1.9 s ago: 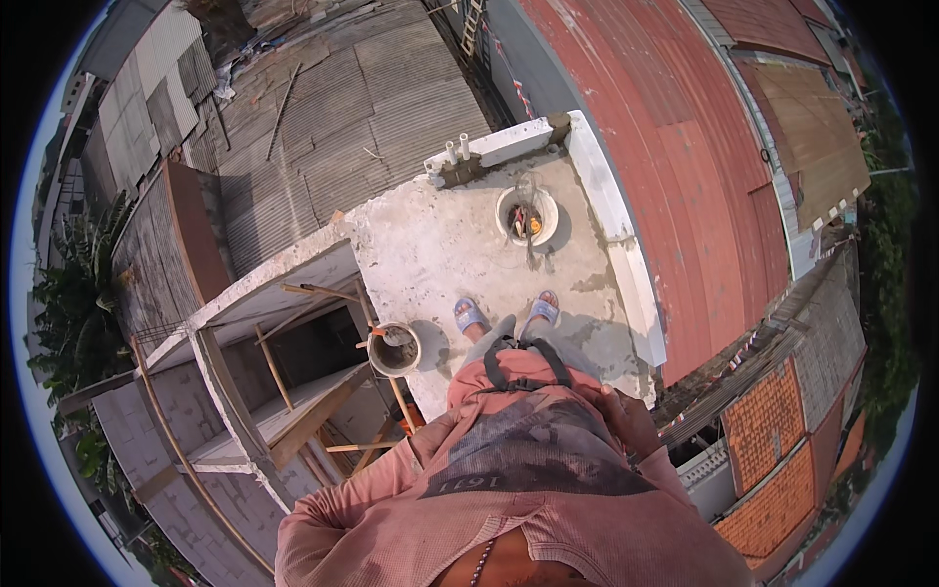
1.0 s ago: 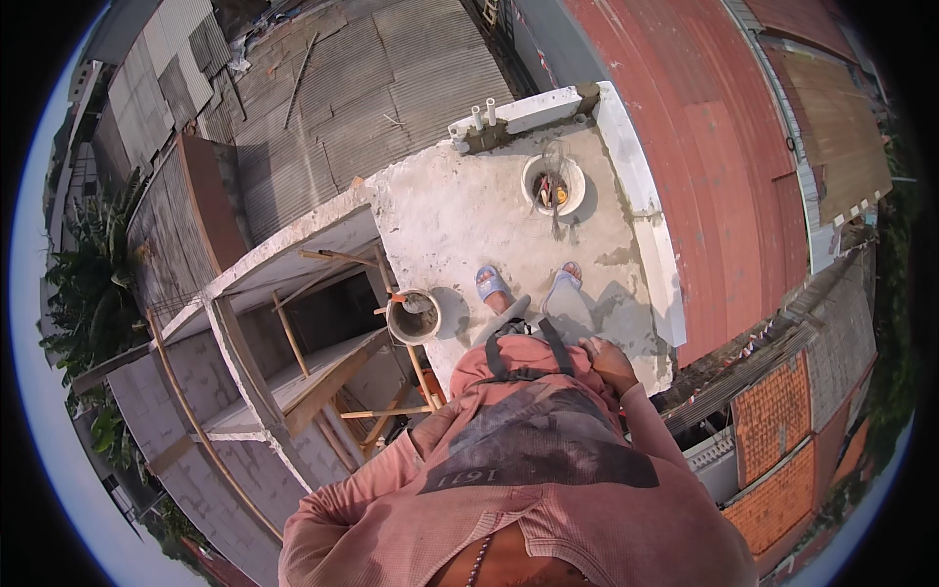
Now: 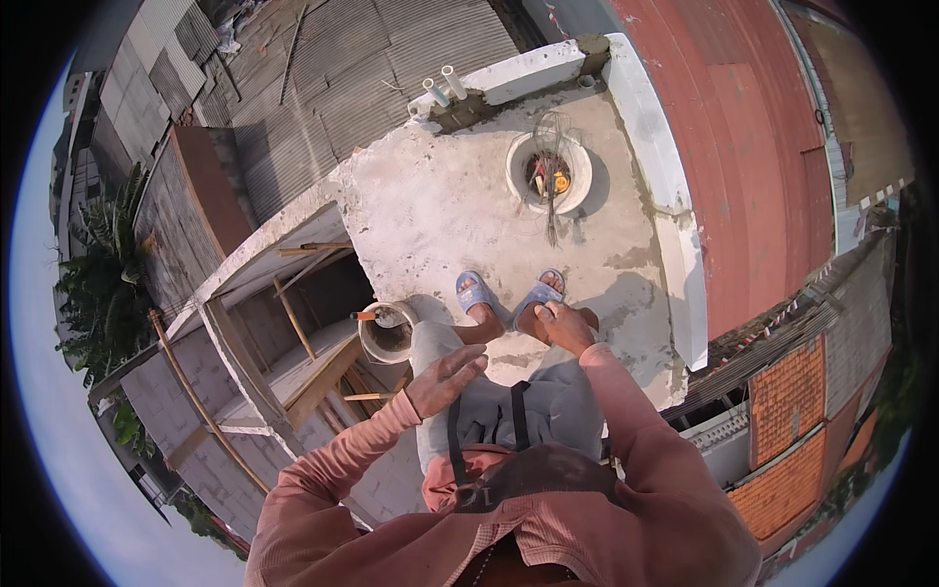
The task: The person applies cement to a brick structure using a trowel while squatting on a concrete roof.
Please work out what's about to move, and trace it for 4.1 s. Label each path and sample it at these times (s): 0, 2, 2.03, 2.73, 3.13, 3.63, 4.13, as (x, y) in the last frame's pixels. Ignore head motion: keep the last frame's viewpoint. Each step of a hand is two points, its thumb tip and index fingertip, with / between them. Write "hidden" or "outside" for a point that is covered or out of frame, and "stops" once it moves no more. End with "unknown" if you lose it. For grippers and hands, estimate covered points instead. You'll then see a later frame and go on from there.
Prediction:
thin metal chisel: hidden hidden hidden (559, 169) (491, 182) (491, 169) hidden
left hand: (480, 366)/(485, 345) (522, 220)/(522, 191) (522, 221)/(522, 191) (513, 187)/(515, 182) (482, 165)/(494, 166) (502, 175)/(500, 172) (504, 179)/(503, 170)
right hand: (541, 313)/(549, 311) (543, 189)/(548, 185) (542, 188)/(548, 184) (581, 166)/(577, 162) (517, 191)/(512, 186) (503, 190)/(500, 193) (498, 202)/(499, 209)

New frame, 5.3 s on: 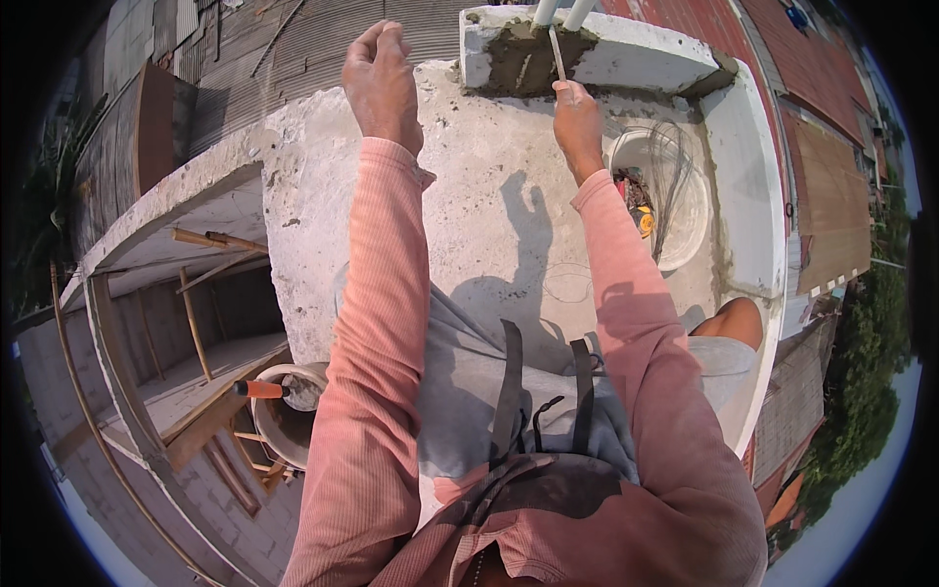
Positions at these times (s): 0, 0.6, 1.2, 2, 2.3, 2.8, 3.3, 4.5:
thin metal chisel: (559, 62) (537, 124) (548, 77) (537, 99) (535, 121) (538, 66) (529, 92) (522, 114)
left hand: (396, 26)/(389, 24) (394, 27)/(394, 27) (397, 28)/(392, 30) (413, 24)/(407, 24) (415, 24)/(411, 25) (405, 26)/(400, 28) stops
right hand: (562, 83)/(559, 87) (541, 140)/(542, 143) (546, 105)/(547, 104) (537, 126)/(540, 119) (537, 143)/(538, 146) (541, 101)/(546, 90) (530, 121)/(536, 110) (524, 136)/(528, 134)

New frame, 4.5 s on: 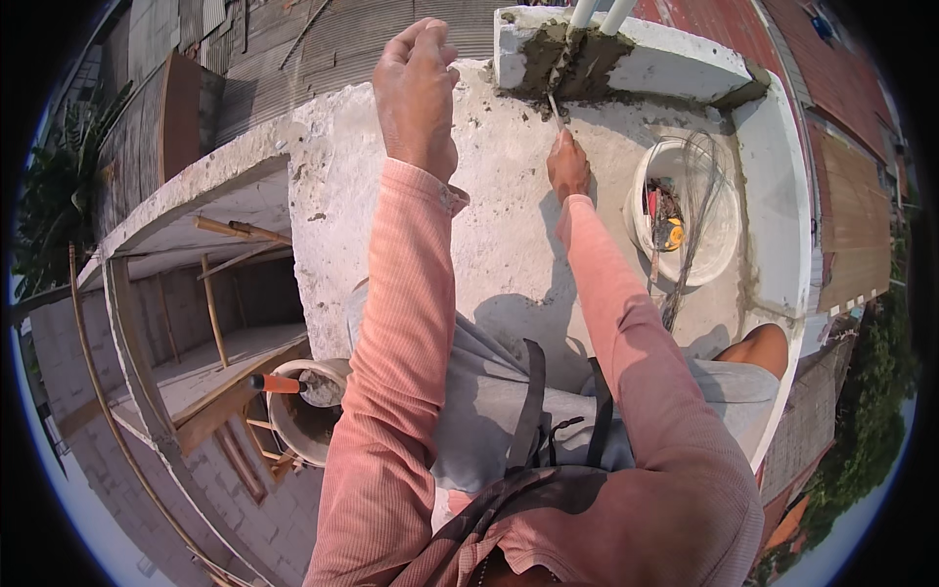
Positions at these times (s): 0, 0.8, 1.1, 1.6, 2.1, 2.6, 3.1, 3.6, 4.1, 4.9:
thin metal chisel: (556, 117) (559, 121) (581, 98) (571, 116) (578, 117) (580, 56) (574, 72) (574, 76) (580, 75) (571, 99)
right hand: (557, 140)/(561, 138) (560, 146)/(565, 146) (586, 128)/(588, 127) (576, 142)/(577, 143) (584, 136)/(585, 136) (588, 88)/(589, 89) (571, 108)/(579, 97) (577, 110)/(585, 99) (596, 90)/(598, 98) (580, 108)/(582, 113)

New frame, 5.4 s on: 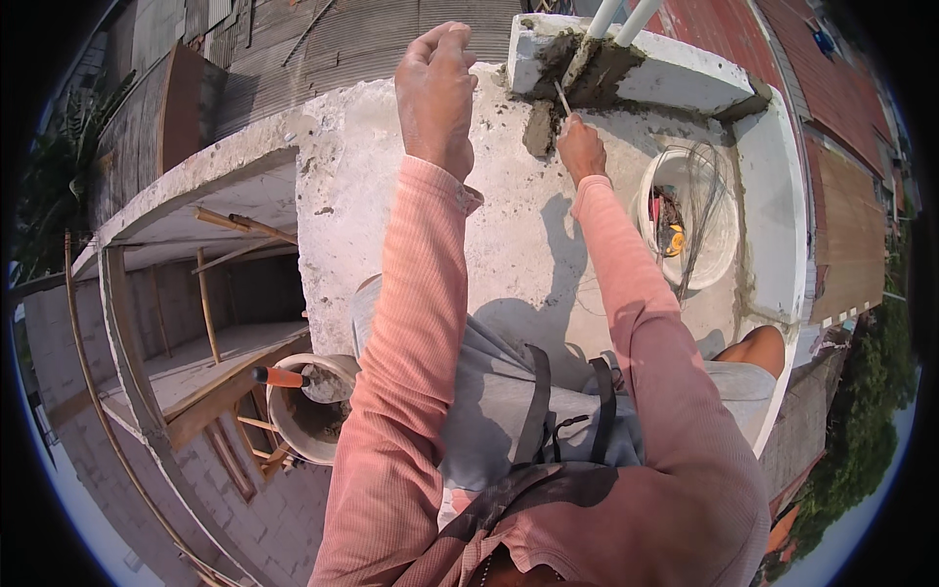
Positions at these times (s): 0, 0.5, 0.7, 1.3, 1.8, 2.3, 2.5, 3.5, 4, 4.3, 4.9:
thin metal chisel: (563, 101) (574, 89) (562, 101) (590, 102) (581, 104) (574, 122) (584, 105) (564, 95) (570, 114) (576, 125) (549, 134)
left hand: (460, 27)/(454, 29) (449, 26)/(442, 29) (458, 28)/(450, 32) (450, 24)/(445, 28) (461, 25)/(452, 30) (452, 30)/(440, 37) (455, 28)/(442, 34) (446, 32)/(443, 33) (430, 32)/(429, 33) (461, 33)/(455, 35) (453, 31)/(447, 32)
right hand: (568, 129)/(572, 124) (583, 119)/(588, 118) (562, 130)/(570, 125) (596, 126)/(597, 129) (573, 136)/(578, 137) (580, 147)/(584, 144) (586, 138)/(588, 135) (573, 118)/(575, 117) (585, 141)/(587, 137) (577, 149)/(581, 146) (569, 147)/(572, 149)

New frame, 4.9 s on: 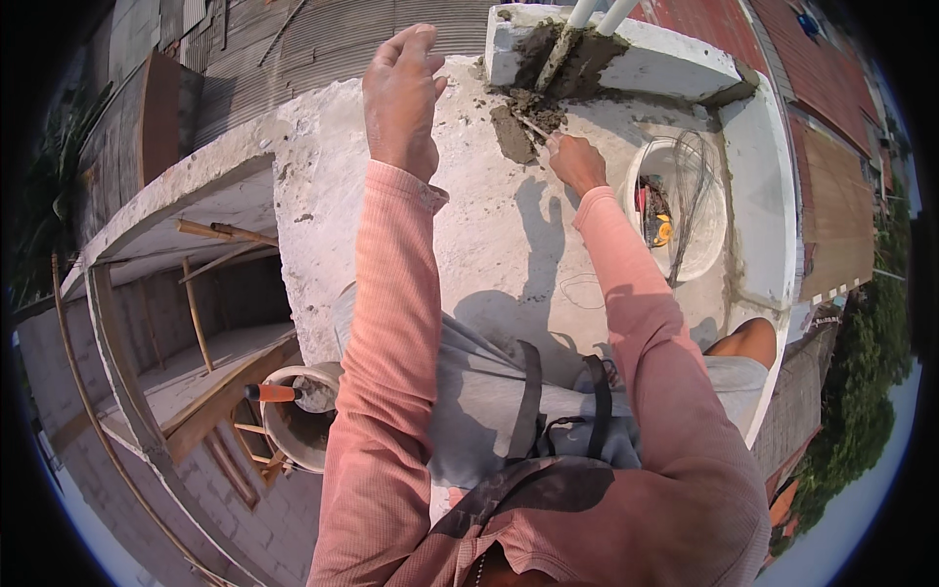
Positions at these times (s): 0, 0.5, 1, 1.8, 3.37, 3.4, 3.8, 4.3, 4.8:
thin metal chisel: (537, 129) (548, 110) (535, 98) (554, 123) (596, 161) stops
large lump of mortar: (512, 135) (512, 135) (512, 135) (512, 135) (475, 165) (467, 158) (328, 265) hidden hidden
left hand: (433, 28)/(427, 28) (452, 26)/(442, 27) (480, 20)/(458, 21) (441, 26)/(431, 27) (569, 27)/(541, 29) (577, 27)/(550, 29) (685, 85)/(653, 68) (738, 161)/(711, 127) (423, 7)/outside
right hand: (557, 140)/(560, 141) (564, 123)/(565, 120) (553, 119)/(552, 119) (564, 145)/(570, 149) (520, 101)/(519, 111) (520, 102)/(513, 113) (350, 212)/(332, 242) (310, 413)/(300, 394) (507, 169)/(507, 157)

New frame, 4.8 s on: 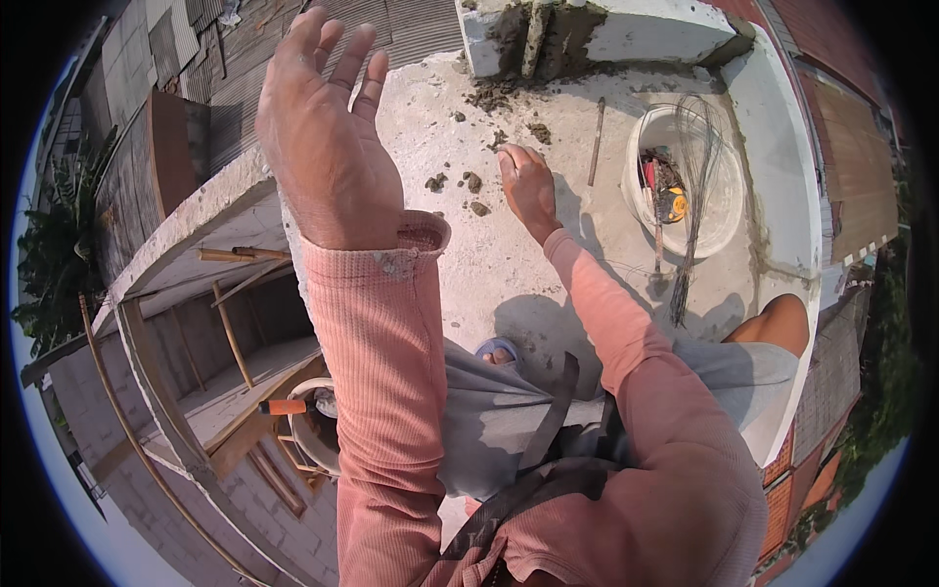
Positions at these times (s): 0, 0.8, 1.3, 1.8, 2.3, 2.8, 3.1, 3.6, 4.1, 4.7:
thin metal chisel: (597, 141) (597, 141) (597, 141) (597, 141) (597, 141) (597, 141) (597, 141) (597, 141) (602, 135) (537, 195)
handful of mortar crumbs: (491, 97) (487, 107) (507, 136) (446, 172) (446, 198) (445, 228) hidden hidden hidden hidden
left hand: (328, 35)/(335, 10) (359, 60)/(373, 43) (354, 59)/(370, 48) (347, 63)/(371, 48) (372, 54)/(380, 48) (473, 18)/(483, 25) (480, 36)/(478, 34) (304, 70)/(317, 57) (350, 49)/(364, 46) (345, 58)/(361, 52)
right hand: (501, 163)/(500, 151) (476, 102)/(489, 91) (510, 130)/(515, 118) (436, 168)/(444, 145) (455, 244)/(455, 233) (422, 197)/(441, 209) (307, 351)/(327, 348) (479, 191)/(487, 189) (588, 153)/(604, 151) (613, 168)/(621, 170)

